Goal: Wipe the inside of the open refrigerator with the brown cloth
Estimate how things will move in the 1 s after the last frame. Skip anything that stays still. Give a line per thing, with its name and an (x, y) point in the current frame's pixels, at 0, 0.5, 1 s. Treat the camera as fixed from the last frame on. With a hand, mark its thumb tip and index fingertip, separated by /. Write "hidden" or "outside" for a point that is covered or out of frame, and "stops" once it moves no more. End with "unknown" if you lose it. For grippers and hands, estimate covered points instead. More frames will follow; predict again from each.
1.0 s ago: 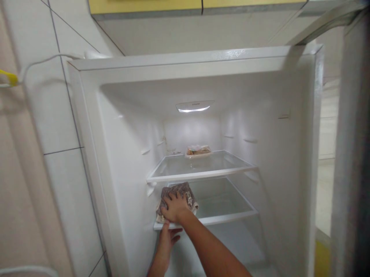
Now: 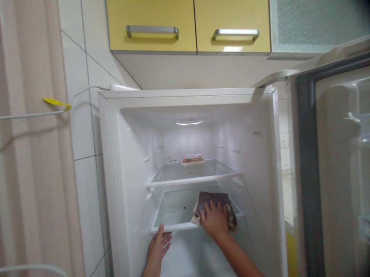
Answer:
brown patterned cloth: (214, 209) (172, 216) (217, 195)
left hand: (162, 225)/(167, 229) (155, 238)/(167, 236) (186, 241)/(184, 247)
right hand: (202, 211)/(204, 204) (155, 226)/(158, 215) (210, 195)/(212, 190)

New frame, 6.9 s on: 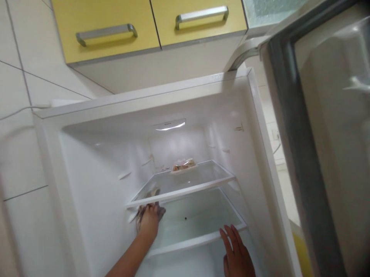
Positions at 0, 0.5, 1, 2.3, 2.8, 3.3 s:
brown patterned cloth: hidden (130, 250) (136, 237) (145, 209) hidden hidden

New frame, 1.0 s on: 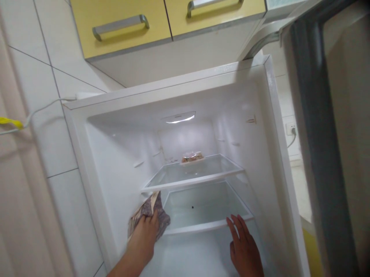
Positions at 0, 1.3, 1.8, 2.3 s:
brown patterned cloth: (149, 218) (156, 195) hidden hidden
left hand: (148, 241)/(160, 220) (160, 207)/(165, 197) unknown

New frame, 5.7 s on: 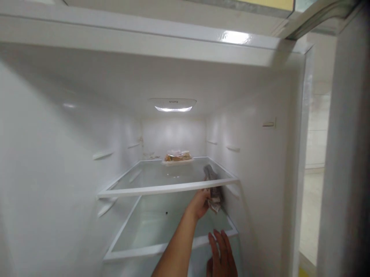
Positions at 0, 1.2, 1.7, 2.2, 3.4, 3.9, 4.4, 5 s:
brown patterned cloth: (213, 189) (222, 193) (221, 190) (219, 188) (228, 196) hidden hidden (257, 228)
left hand: (215, 198)/(211, 177) (144, 246)/(147, 234) (143, 259)/(146, 243) (142, 260)/(145, 244) (138, 262)/(143, 246) stops
right hand: (218, 258)/(208, 237) (216, 199)/(209, 188) unknown

